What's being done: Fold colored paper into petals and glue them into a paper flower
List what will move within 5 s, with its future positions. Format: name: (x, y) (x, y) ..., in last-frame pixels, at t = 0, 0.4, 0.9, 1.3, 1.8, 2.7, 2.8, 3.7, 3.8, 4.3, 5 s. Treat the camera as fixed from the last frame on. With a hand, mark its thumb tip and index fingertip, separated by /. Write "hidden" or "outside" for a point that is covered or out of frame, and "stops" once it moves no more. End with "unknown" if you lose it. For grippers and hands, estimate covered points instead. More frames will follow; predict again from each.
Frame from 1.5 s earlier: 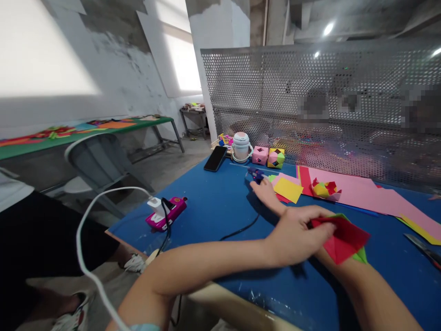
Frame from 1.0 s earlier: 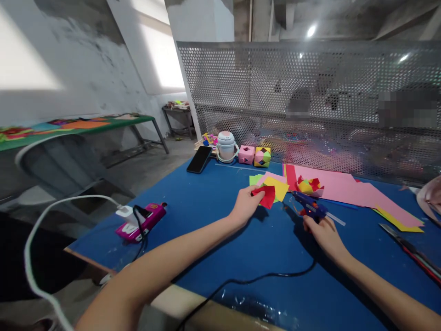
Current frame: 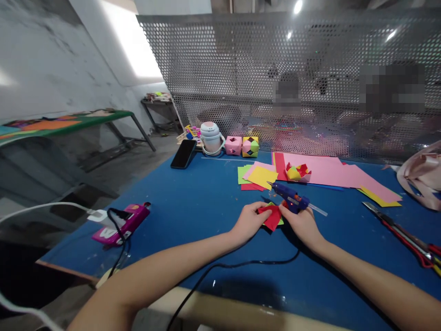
red and green folded paper piece: (272, 216) (264, 209) (259, 208) stops
blue hot glue gun: (293, 199) (294, 201) (284, 213) stops
left hand: (272, 210)/(275, 210) (263, 203)/(266, 205) (260, 200)/(263, 203) stops
right hand: (282, 205)/(281, 208) (282, 206)/(283, 206) (279, 217)/(282, 220) (279, 218)/(280, 219) (280, 219)/(281, 221) stops

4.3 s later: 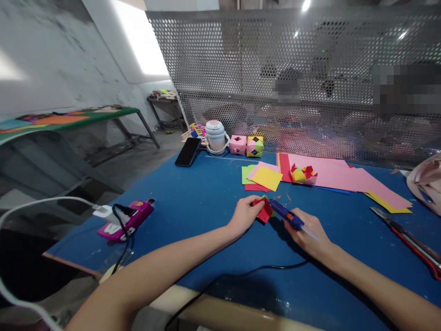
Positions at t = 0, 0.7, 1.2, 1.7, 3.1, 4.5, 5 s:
red and green folded paper piece: (264, 210) (263, 210) (264, 209) (264, 209) (274, 229) (272, 237) (273, 242)
blue hot glue gun: (288, 215) (287, 215) (299, 203) stops
left hand: (265, 202)/(267, 205) (265, 202)/(266, 206) (264, 202)/(266, 205) (263, 202)/(266, 205) (272, 218)/(272, 224) (274, 224)/(273, 230) (275, 229)/(275, 235)
right hand: (287, 221)/(289, 225) (287, 222)/(289, 225) (294, 209)/(293, 210) (298, 216)/(305, 212) (281, 219)/(278, 219) (279, 226)/(278, 223) (278, 229)/(276, 234)

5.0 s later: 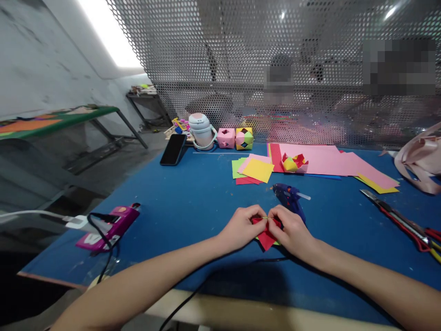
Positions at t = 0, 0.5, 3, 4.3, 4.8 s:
red and green folded paper piece: (266, 234) (268, 230) (262, 211) stops
left hand: (267, 220)/(267, 226) (267, 217)/(265, 225) (259, 212)/(263, 206) stops

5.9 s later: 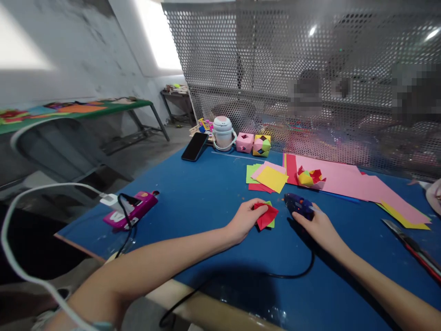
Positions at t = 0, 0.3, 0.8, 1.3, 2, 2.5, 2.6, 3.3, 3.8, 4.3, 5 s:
red and green folded paper piece: (267, 215) (266, 213) (266, 214) (265, 218) (266, 216) (266, 217) (266, 220) (267, 218) (266, 216) (266, 215) (272, 231)
blue hot glue gun: (300, 206) (303, 206) (300, 227) (292, 229) (292, 226) (293, 227) (292, 230) (293, 230) (295, 227) (306, 209) (302, 209)
left hand: (269, 207)/(269, 207) (267, 206)/(267, 207) (267, 206)/(268, 205) (269, 208)/(269, 213) (269, 207)/(269, 212) (269, 209)/(271, 213) (269, 209)/(271, 213) (269, 210)/(271, 214) (269, 207)/(270, 212) (267, 206)/(267, 211) (274, 217)/(274, 221)
right hand: (295, 213)/(295, 207) (298, 213)/(293, 212) (293, 234)/(294, 230) (291, 236)/(291, 236) (292, 235)/(292, 234) (291, 237)/(292, 237) (292, 236)/(293, 238) (291, 238)/(292, 237) (294, 236)/(296, 238) (298, 215)/(298, 213) (288, 233)/(288, 221)

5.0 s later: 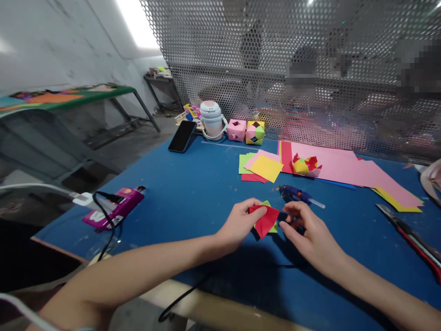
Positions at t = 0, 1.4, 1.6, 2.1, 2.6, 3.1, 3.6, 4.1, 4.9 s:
red and green folded paper piece: (266, 220) (273, 237) (274, 236) (274, 234) (274, 232) (274, 228) (272, 231) (270, 233) (264, 211)
left hand: (268, 206)/(268, 209) (273, 217)/(272, 222) (274, 222)/(274, 221) (274, 218)/(272, 223) (272, 218)/(268, 223) (273, 228)/(269, 217) (275, 220)/(271, 220) (277, 222)/(275, 224) (266, 200)/(265, 201)
right hand: (283, 222)/(282, 209) (281, 222)/(279, 227) (280, 221)/(281, 221) (279, 221)/(277, 220) (278, 221)/(274, 215) (281, 220)/(279, 224) (279, 220)/(277, 228) (279, 222)/(277, 230) (302, 208)/(304, 200)

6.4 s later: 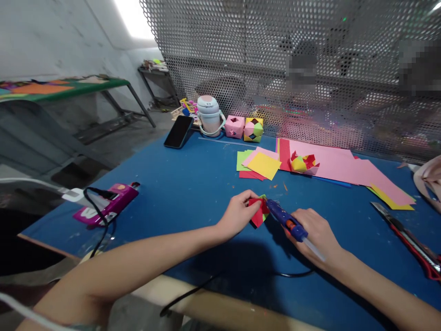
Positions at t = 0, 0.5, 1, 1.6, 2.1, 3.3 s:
red and green folded paper piece: (259, 211) (259, 212) (258, 213) (259, 212) (258, 209) (265, 223)
blue hot glue gun: (288, 221) (288, 222) (286, 224) (287, 222) (290, 218) (297, 196)
left hand: (262, 202)/(260, 207) (261, 203)/(259, 207) (262, 203)/(260, 207) (261, 204)/(260, 207) (261, 201)/(259, 205) (266, 211)/(262, 211)
right hand: (288, 229)/(289, 228) (287, 230)/(288, 229) (286, 230)/(287, 228) (286, 229)/(287, 230) (289, 226)/(291, 229) (276, 218)/(276, 211)

